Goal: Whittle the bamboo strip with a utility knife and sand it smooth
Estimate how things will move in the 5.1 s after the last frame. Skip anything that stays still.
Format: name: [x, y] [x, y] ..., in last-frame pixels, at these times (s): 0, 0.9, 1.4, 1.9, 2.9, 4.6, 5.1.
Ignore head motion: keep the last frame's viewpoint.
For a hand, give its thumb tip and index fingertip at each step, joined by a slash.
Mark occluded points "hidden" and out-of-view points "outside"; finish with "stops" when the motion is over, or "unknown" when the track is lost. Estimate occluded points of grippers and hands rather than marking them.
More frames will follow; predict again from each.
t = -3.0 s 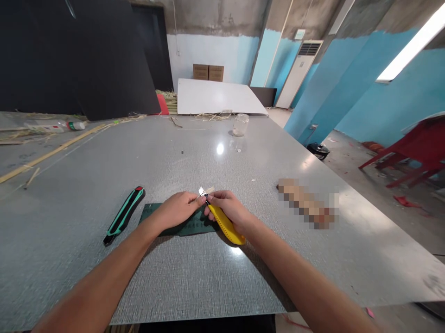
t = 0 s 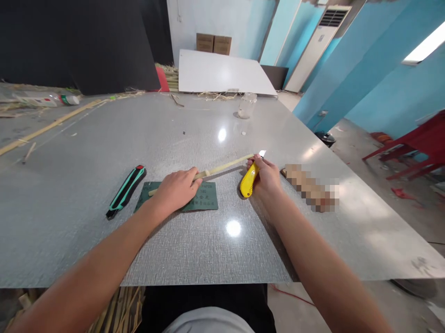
yellow utility knife: [250, 177] [228, 172] stops
bamboo strip: [205, 174] [191, 157] [174, 185] [207, 206] [204, 226] [204, 226] [212, 227]
green-backed sandpaper sheet: [195, 201] [175, 198] [191, 220] [211, 221] [243, 227] [279, 240] [252, 217]
left hand: [201, 179]/[196, 183] [187, 161]/[189, 172] [157, 205]/[158, 203] [195, 219]/[200, 213] [237, 256]/[234, 230] [227, 255]/[227, 250] [180, 233]/[185, 229]
right hand: [253, 151]/[254, 158] [181, 212]/[183, 184] [205, 237]/[202, 219] [244, 221]/[232, 209] [258, 220]/[245, 219] [276, 252]/[276, 233] [270, 253]/[248, 211]

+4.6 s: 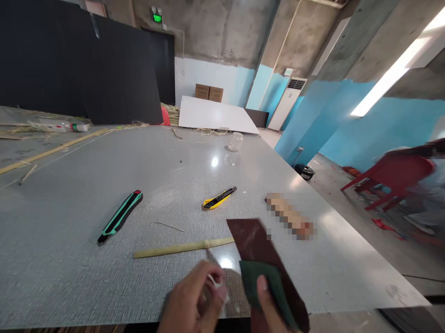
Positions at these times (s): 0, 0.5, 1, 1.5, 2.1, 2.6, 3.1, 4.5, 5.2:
bamboo strip: [198, 245] [202, 250] [202, 250] [200, 249] [201, 254] [203, 255] [201, 256] [204, 255] [204, 254]
green-backed sandpaper sheet: [264, 266] [239, 244] [244, 237] [237, 233] [224, 243] [250, 241] [254, 242] [287, 243] [293, 248]
left hand: [215, 280]/[216, 277] [170, 260]/[175, 256] [171, 260]/[174, 264] [171, 262]/[172, 270] [172, 263]/[171, 272] [171, 263]/[171, 272] [171, 264]/[172, 268] stops
right hand: [260, 278]/[260, 258] [257, 282]/[236, 238] [259, 276]/[237, 234] [251, 269]/[230, 231] [241, 279]/[221, 237] [270, 277]/[246, 234] [267, 274]/[250, 232] [326, 249]/[297, 228] [334, 249]/[304, 231]

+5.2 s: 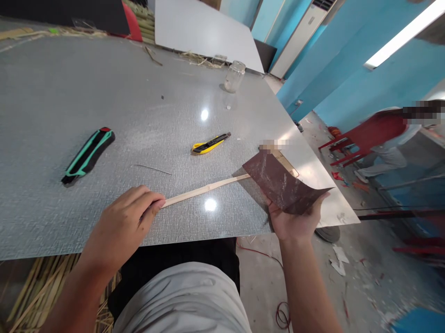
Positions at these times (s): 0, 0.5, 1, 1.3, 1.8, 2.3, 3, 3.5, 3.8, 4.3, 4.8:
green-backed sandpaper sheet: [284, 187] [277, 181] [273, 182] [273, 183] [284, 188] [291, 190] [281, 183] [276, 180] stops
right hand: [326, 187]/[299, 172] [320, 185]/[294, 173] [312, 183]/[290, 174] [307, 183]/[288, 174] [325, 187]/[301, 175] [320, 186]/[302, 174] [321, 187]/[298, 177] [310, 184]/[291, 175] [308, 183]/[291, 174] [304, 181]/[288, 173] [303, 182]/[287, 175]

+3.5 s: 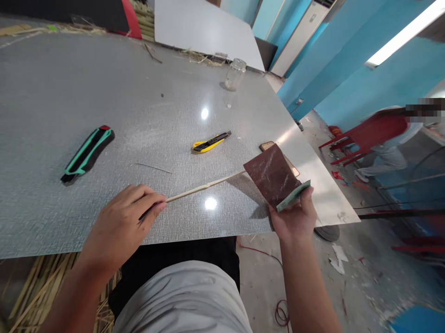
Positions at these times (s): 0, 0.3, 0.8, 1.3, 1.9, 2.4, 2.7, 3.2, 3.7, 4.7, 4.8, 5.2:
bamboo strip: [198, 189] [198, 189] [199, 191] [199, 191] [199, 191] [199, 191] [199, 192] [200, 198] [202, 199] [192, 203] [204, 199] [190, 203]
green-backed sandpaper sheet: [277, 179] [275, 179] [276, 178] [274, 179] [274, 180] [273, 180] [273, 181] [272, 182] [270, 196] [207, 196] [234, 188] [208, 195]
left hand: [162, 204]/[165, 201] [163, 204]/[166, 201] [164, 205]/[165, 201] [164, 205]/[165, 201] [164, 205]/[164, 202] [164, 205]/[164, 202] [163, 205]/[163, 206] [164, 211]/[167, 212] [165, 212]/[170, 213] [166, 210]/[168, 214] [166, 210]/[168, 214] [166, 212]/[174, 208]
right hand: [311, 183]/[292, 173] [310, 182]/[292, 173] [305, 180]/[289, 172] [304, 181]/[288, 174] [305, 181]/[289, 175] [304, 181]/[288, 172] [304, 181]/[288, 172] [302, 182]/[289, 173] [265, 198]/[275, 186] [219, 224]/[197, 198] [240, 212]/[222, 189] [212, 227]/[193, 196]

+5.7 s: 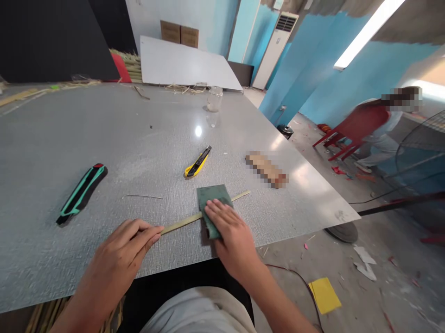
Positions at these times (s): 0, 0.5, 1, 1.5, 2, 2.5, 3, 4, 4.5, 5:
bamboo strip: [195, 217] [196, 217] [197, 220] [192, 220] [200, 217] [216, 222] [206, 213] [190, 214] [198, 211] [203, 211]
green-backed sandpaper sheet: [214, 207] [219, 206] [236, 206] [212, 212] [228, 209] [264, 213] [255, 204] [208, 210] [218, 205] [236, 200]
left hand: [155, 238]/[164, 230] [151, 233]/[159, 228] [153, 231]/[159, 228] [149, 223]/[155, 222] [156, 223]/[148, 227] [181, 226]/[170, 225] [174, 252]/[172, 223] [182, 248]/[173, 218] [178, 247]/[173, 219] [177, 246]/[173, 220]
right hand: [223, 237]/[204, 207] [224, 235]/[206, 205] [241, 234]/[225, 204] [226, 245]/[202, 212] [239, 240]/[215, 210] [272, 241]/[253, 211] [264, 232]/[247, 205] [214, 240]/[195, 212] [222, 233]/[204, 206] [238, 226]/[223, 201]

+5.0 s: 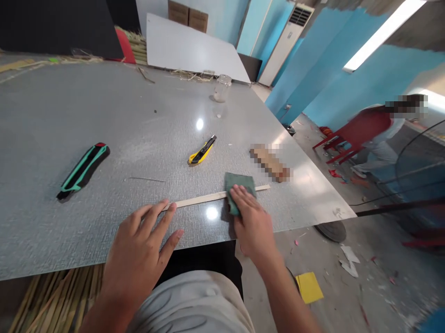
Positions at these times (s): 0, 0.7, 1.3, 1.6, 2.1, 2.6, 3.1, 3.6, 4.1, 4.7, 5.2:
bamboo strip: [207, 198] [197, 202] [212, 201] [224, 200] [195, 205] [211, 202] [203, 205] [210, 201] [187, 203] [219, 196] [198, 202]
green-backed sandpaper sheet: [240, 191] [214, 197] [236, 195] [200, 203] [213, 198] [239, 196] [222, 199] [239, 193] [206, 199] [196, 199] [219, 195]
left hand: [180, 230]/[176, 205] [172, 224]/[178, 206] [171, 225]/[179, 205] [172, 225]/[181, 206] [172, 221]/[179, 208] [170, 210]/[172, 213] [170, 212]/[171, 215] [170, 208]/[172, 211] stops
right hand: [240, 215]/[227, 190] [220, 228]/[203, 198] [240, 223]/[224, 194] [208, 236]/[185, 204] [219, 231]/[199, 201] [247, 223]/[228, 193] [228, 229]/[209, 198] [249, 221]/[230, 194] [220, 233]/[195, 203] [209, 233]/[183, 203] [226, 225]/[206, 195]

